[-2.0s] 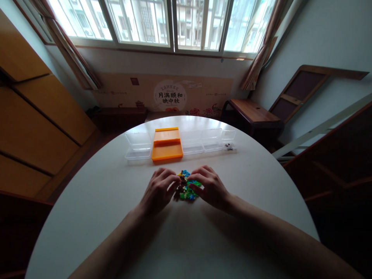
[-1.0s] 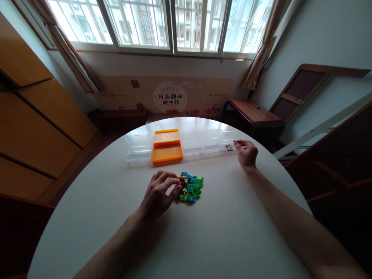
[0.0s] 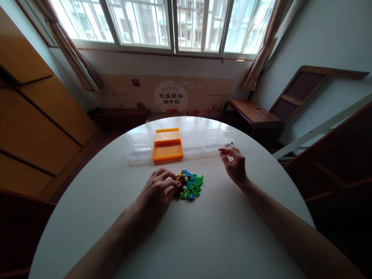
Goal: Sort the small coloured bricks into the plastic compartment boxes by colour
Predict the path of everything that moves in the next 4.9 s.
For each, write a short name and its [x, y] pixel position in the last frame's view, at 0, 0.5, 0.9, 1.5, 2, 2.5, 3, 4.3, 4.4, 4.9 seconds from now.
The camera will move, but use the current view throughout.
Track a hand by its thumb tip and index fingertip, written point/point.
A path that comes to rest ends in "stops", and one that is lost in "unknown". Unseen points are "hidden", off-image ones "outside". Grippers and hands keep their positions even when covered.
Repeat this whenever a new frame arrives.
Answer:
small brown brick: [178, 188] [183, 185] [185, 186] [185, 187] [231, 143] [229, 146] hidden hidden hidden hidden
small brown brick: hidden hidden hidden hidden hidden hidden hidden [186, 183] [187, 183] [196, 174]
left hand: [175, 187]/[178, 189] [179, 188]/[183, 188] [181, 189]/[184, 188] [183, 190]/[184, 187] [183, 190]/[182, 185] [169, 183]/[178, 180] [175, 183]/[176, 185] [183, 183]/[183, 185] [184, 184]/[184, 186] [181, 179]/[182, 179]
right hand: [223, 153]/[219, 151] [186, 187]/[183, 187] [187, 188]/[183, 189] [187, 188]/[184, 189] [232, 143]/[230, 142] [233, 146]/[230, 144] [205, 166]/[202, 165] [190, 187]/[190, 186] [191, 186]/[190, 188] [198, 174]/[198, 177]

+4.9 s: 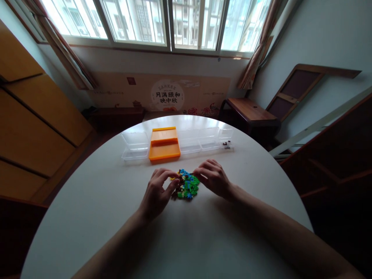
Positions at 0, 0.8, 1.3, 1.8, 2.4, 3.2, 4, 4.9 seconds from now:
small brown brick: [192, 174] [228, 142] [229, 142] [229, 142] [229, 142] [229, 142] hidden hidden
small brown brick: hidden hidden hidden hidden [185, 183] [192, 175] [229, 140] hidden
left hand: [177, 179]/[178, 178] [168, 177]/[172, 177] [172, 182]/[178, 179] [174, 182]/[176, 183] [182, 182]/[182, 184] [179, 180]/[180, 183] [172, 179]/[173, 181] [171, 184]/[176, 183]
right hand: [195, 174]/[195, 177] [230, 143]/[228, 142] [208, 161]/[205, 161] [199, 172]/[195, 173] [187, 189]/[187, 185] [193, 178]/[193, 178] [228, 139]/[229, 138] [219, 154]/[218, 150]

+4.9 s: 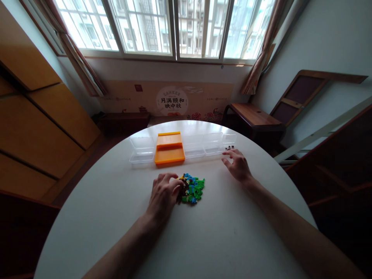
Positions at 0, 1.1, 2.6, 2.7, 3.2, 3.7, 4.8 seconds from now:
small brown brick: hidden [189, 188] [226, 153] [226, 153] [226, 153] [226, 153] hidden
left hand: [178, 187]/[183, 186] [187, 191]/[188, 196] [183, 189]/[185, 190] [181, 187]/[184, 182] [180, 188]/[185, 185] [183, 186]/[185, 188] [189, 187]/[189, 188]
right hand: [224, 159]/[222, 154] [190, 191]/[188, 192] [231, 154]/[228, 153] [229, 154]/[226, 153] [199, 180]/[195, 179] [198, 186]/[194, 186] [195, 188]/[193, 189]

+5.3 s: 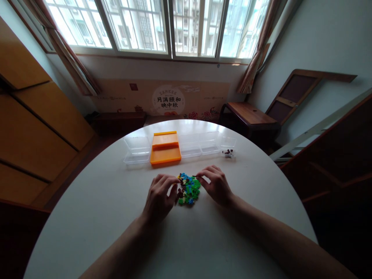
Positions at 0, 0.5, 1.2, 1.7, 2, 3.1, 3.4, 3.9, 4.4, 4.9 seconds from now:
small brown brick: [196, 176] [231, 148] [230, 151] [230, 151] hidden hidden hidden hidden hidden hidden
small brown brick: hidden hidden hidden hidden [182, 185] [193, 183] [204, 168] [233, 149] [232, 151] hidden
left hand: [175, 185]/[180, 185] [174, 185]/[177, 186] [174, 191]/[179, 189] [177, 188]/[180, 189] [180, 185]/[181, 185] [183, 182]/[184, 186] [183, 182]/[183, 184] [182, 184]/[183, 186] [181, 184]/[182, 185] [168, 189]/[175, 187]
right hand: [198, 176]/[197, 177] [233, 149]/[233, 149] [219, 158]/[217, 159] [212, 164]/[210, 165] [199, 177]/[196, 177] [194, 184]/[194, 187] [205, 169]/[205, 171] [233, 148]/[233, 149] [237, 147]/[237, 148] [232, 150]/[231, 150]

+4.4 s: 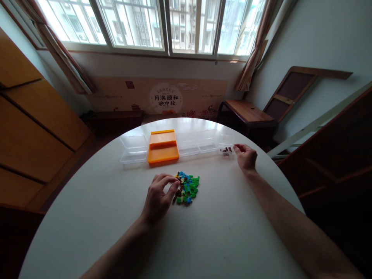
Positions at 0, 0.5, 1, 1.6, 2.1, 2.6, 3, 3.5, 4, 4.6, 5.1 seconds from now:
small brown brick: hidden [172, 193] [173, 192] [184, 187] [185, 186] [223, 146] [227, 149] hidden hidden hidden hidden
small brown brick: hidden hidden hidden hidden hidden hidden [175, 200] [174, 201] [177, 197] [181, 193] [205, 162]
left hand: [178, 183]/[178, 185] [165, 188]/[172, 186] [171, 191]/[172, 193] [181, 187]/[183, 190] [180, 187]/[182, 187] [179, 187]/[181, 185] [172, 186]/[177, 184] [173, 199]/[173, 198] [176, 192]/[177, 193] [178, 195]/[181, 197] [178, 191]/[178, 192]
right hand: [234, 145]/[234, 146] [229, 148]/[229, 148] [224, 151]/[223, 151] [189, 191]/[188, 189] [190, 187]/[189, 189] [223, 149]/[223, 147] [230, 147]/[230, 146] [221, 152]/[220, 151] [202, 169]/[200, 169] [185, 194]/[183, 194] [207, 164]/[205, 163]

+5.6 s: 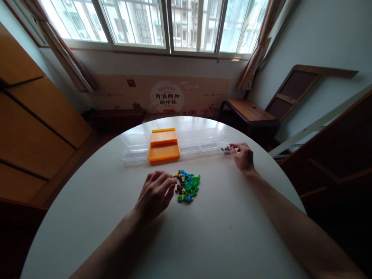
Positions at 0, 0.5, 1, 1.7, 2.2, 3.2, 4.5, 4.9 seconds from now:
small brown brick: [177, 191] [177, 190] [184, 185] [191, 185] [227, 147] hidden hidden hidden
small brown brick: hidden hidden hidden hidden hidden [179, 190] [193, 180] [222, 148]
left hand: [173, 185]/[176, 186] [175, 190]/[177, 192] [183, 186]/[182, 187] [182, 185]/[182, 189] [181, 186]/[180, 189] [177, 189]/[178, 190] [181, 184]/[184, 183] [178, 184]/[180, 180]
right hand: [231, 147]/[230, 145] [225, 151]/[222, 150] [189, 188]/[187, 185] [191, 186]/[192, 185] [229, 148]/[229, 148] [223, 152]/[221, 151] [195, 183]/[194, 183] [224, 151]/[224, 151]

